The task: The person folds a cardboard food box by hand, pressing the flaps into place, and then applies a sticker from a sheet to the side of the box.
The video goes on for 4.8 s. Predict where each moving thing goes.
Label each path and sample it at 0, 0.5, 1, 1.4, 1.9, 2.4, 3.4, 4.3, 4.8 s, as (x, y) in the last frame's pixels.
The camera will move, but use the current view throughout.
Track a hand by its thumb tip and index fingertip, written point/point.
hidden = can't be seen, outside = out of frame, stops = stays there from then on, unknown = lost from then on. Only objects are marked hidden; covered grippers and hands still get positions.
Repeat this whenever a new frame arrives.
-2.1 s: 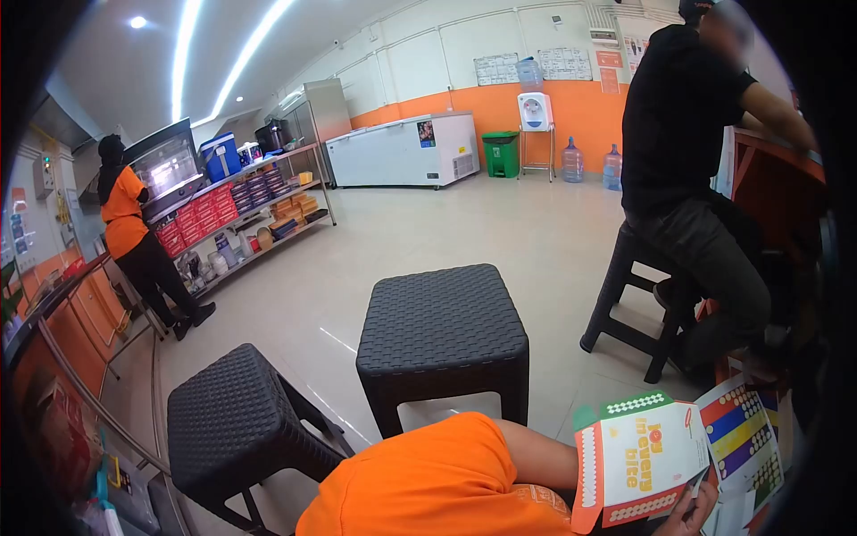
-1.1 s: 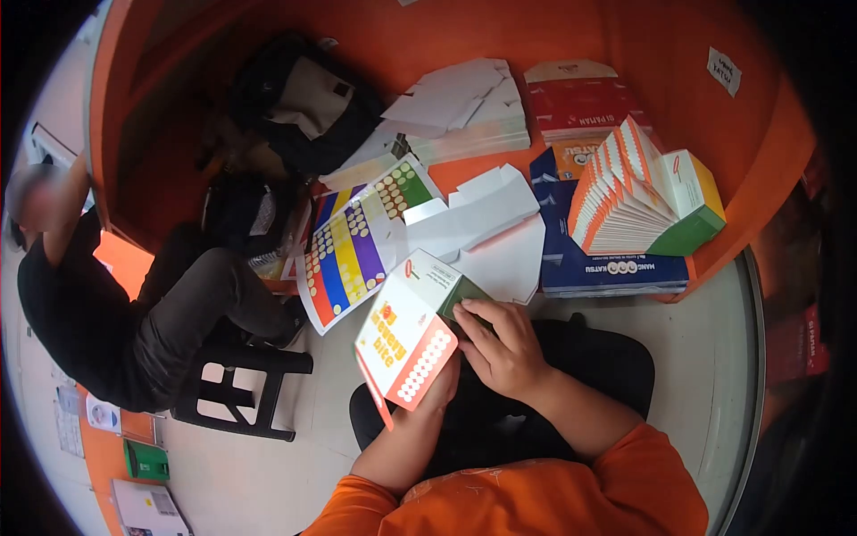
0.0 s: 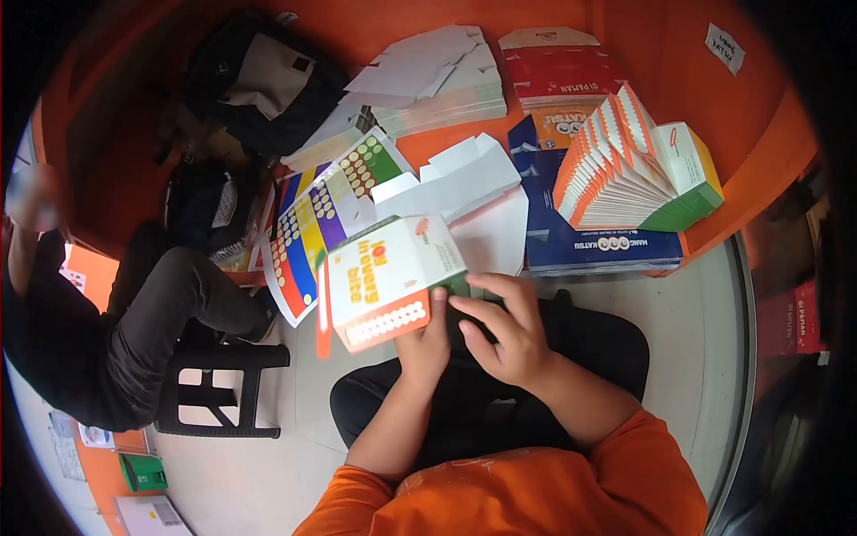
colorful printed cardboard food box: (392, 279) (458, 298) (435, 303) (432, 322) (437, 330) (438, 333) (450, 300) (454, 302) (426, 309)
left hand: (441, 292)/(438, 278) (457, 326)/(466, 289) (418, 321)/(413, 305) (419, 325)/(411, 320) (437, 336)/(426, 330) (422, 332)/(417, 328) (325, 336)/(351, 313) (327, 334)/(367, 322) (428, 318)/(420, 304)
right hand: (459, 332)/(456, 301) (484, 299)/(475, 285) (472, 312)/(464, 303) (466, 320)/(460, 307) (467, 306)/(462, 300) (465, 321)/(460, 318) (491, 287)/(494, 281) (494, 285)/(498, 280) (467, 320)/(468, 312)

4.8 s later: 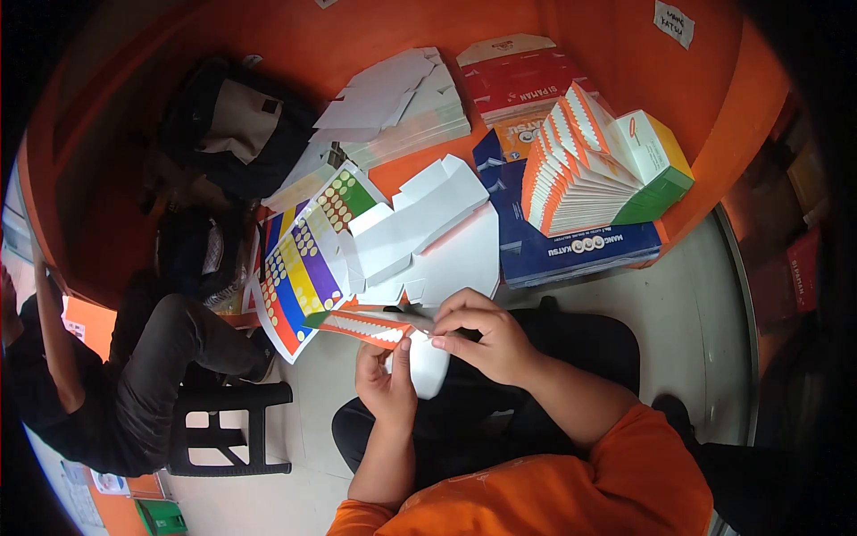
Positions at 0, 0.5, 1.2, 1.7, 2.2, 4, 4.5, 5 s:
colorful printed cardboard food box: (402, 335) (420, 329) (424, 323) (428, 332) (423, 328) hidden (345, 432) (366, 392)
left hand: (406, 344)/(397, 331) (426, 339)/(422, 326) (433, 337)/(433, 335) (426, 340)/(430, 330) (424, 337)/(423, 316) unknown
right hand: (441, 341)/(440, 334) (450, 332)/(453, 325) (448, 335)/(465, 322) (448, 334)/(464, 328) (450, 339)/(470, 328) unknown

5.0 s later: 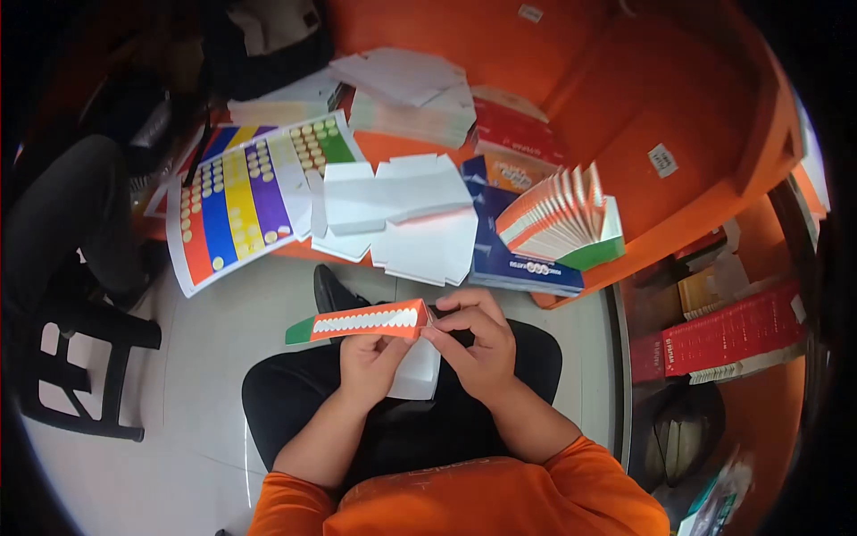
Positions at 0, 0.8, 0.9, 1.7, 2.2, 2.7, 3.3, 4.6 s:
colorful printed cardboard food box: (395, 328) (395, 299) (392, 299) (382, 281) (390, 279) (353, 273) (343, 308) (344, 382)
left hand: (409, 331)/(413, 319) (405, 305)/(405, 295) (402, 308)/(402, 296) (388, 306)/(386, 279) (417, 335)/(431, 323) (407, 311)/(401, 285) (366, 370)/(361, 345) (378, 367)/(382, 369)
right hand: (428, 330)/(439, 322) (414, 303)/(421, 296) (415, 305)/(421, 295) (397, 324)/(393, 297) (434, 281)/(442, 242) (398, 319)/(397, 303) (372, 362)/(368, 342) (403, 357)/(411, 356)

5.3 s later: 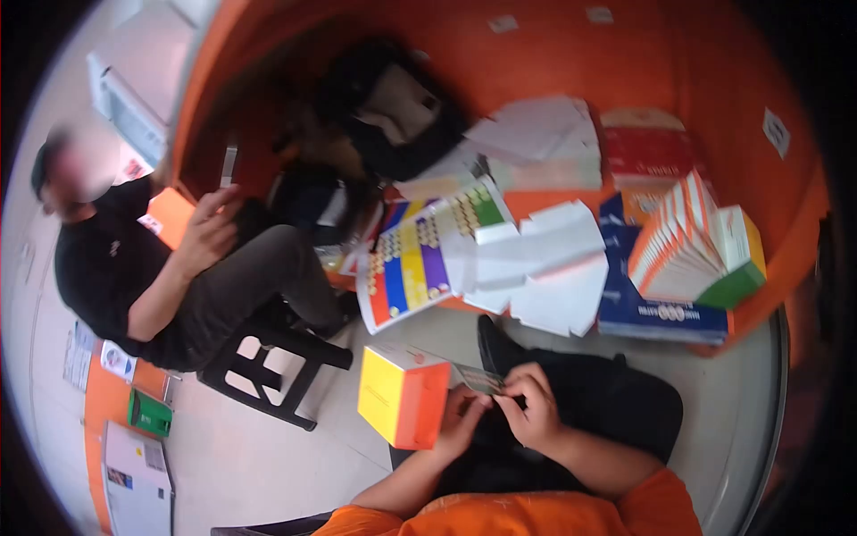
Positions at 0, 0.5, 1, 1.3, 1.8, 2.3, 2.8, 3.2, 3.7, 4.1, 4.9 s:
colorful printed cardboard food box: (422, 391) (407, 411) (441, 367) (445, 354) (437, 358) (441, 358) (437, 355) (443, 354) (445, 352) (453, 353) (464, 337)
left hand: (483, 399)/(486, 393) (466, 411)/(467, 396) (490, 372)/(496, 367) stops
right hand: (501, 396)/(511, 394) (479, 406)/(484, 404) (491, 380)/(491, 374) (497, 370)/(500, 370) (496, 374)/(497, 369) (494, 375)/(493, 371) (494, 378)/(491, 372) (493, 380)/(489, 373) (491, 381)/(487, 371) (495, 386)/(493, 374) (499, 393)/(498, 377)

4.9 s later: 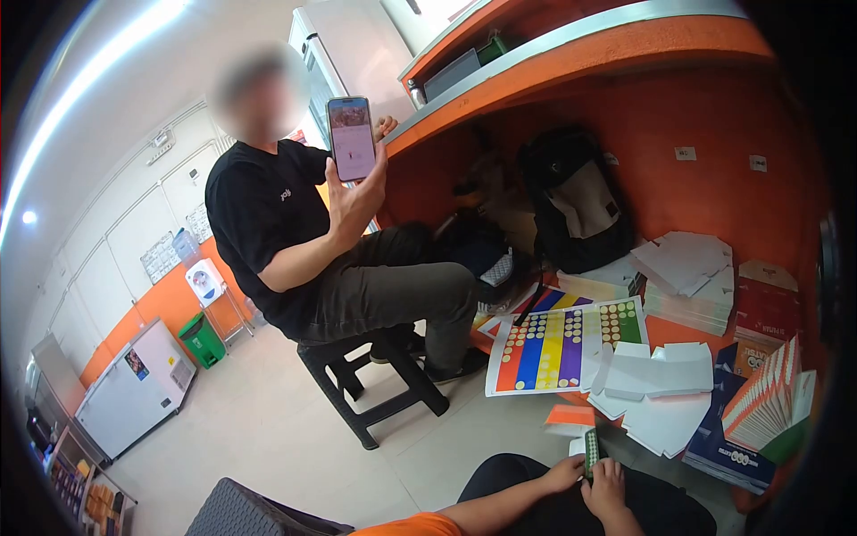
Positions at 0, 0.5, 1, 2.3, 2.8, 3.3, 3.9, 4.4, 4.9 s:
colorful printed cardboard food box: (578, 429) (585, 427) (582, 422) (569, 438) (602, 439) (624, 491) (627, 484) (614, 477) (598, 485)
left hand: (584, 468)/(588, 467) (587, 461)/(595, 460) (590, 462)/(595, 463) (592, 478)/(596, 465) (583, 462)/(579, 428) (624, 478)/(624, 457) (629, 437)/(624, 437) (610, 437)/(613, 444) (588, 441)/(596, 453)
right hand: (585, 486)/(593, 472) (589, 479)/(588, 459) (592, 474)/(590, 456) (595, 474)/(600, 450) (622, 462)/(635, 440) (643, 471)/(658, 452) (661, 443)/(648, 449) (640, 449)/(643, 451) (610, 469)/(619, 460)

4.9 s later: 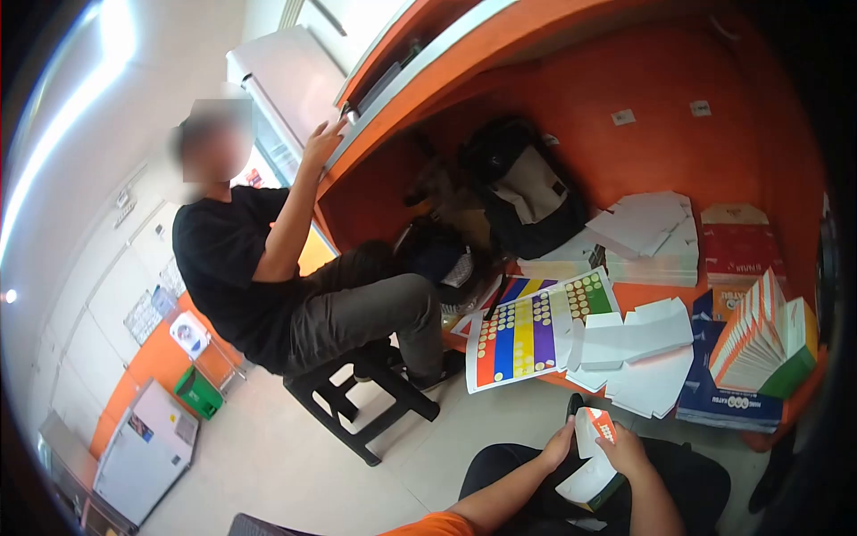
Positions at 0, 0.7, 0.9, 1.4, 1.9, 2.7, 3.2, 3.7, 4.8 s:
colorful printed cardboard food box: (592, 458) (601, 445) (601, 440) (591, 435) (589, 439) (598, 404) (661, 386) (784, 310) (778, 319)
left hand: (572, 417)/(585, 427) (581, 427)/(597, 429) (588, 432)/(601, 436) (571, 427)/(584, 426) (567, 426)/(583, 425) (578, 397)/(581, 400) (569, 378)/(597, 383) (575, 387)/(593, 394) (578, 386)/(596, 393)
right hand: (598, 440)/(607, 430) (616, 421)/(621, 413) (615, 417)/(620, 414) (612, 425)/(619, 407) (620, 410)/(602, 412) (622, 414)/(613, 405) (683, 391)/(677, 384) (785, 337)/(788, 327) (768, 343)/(780, 325)

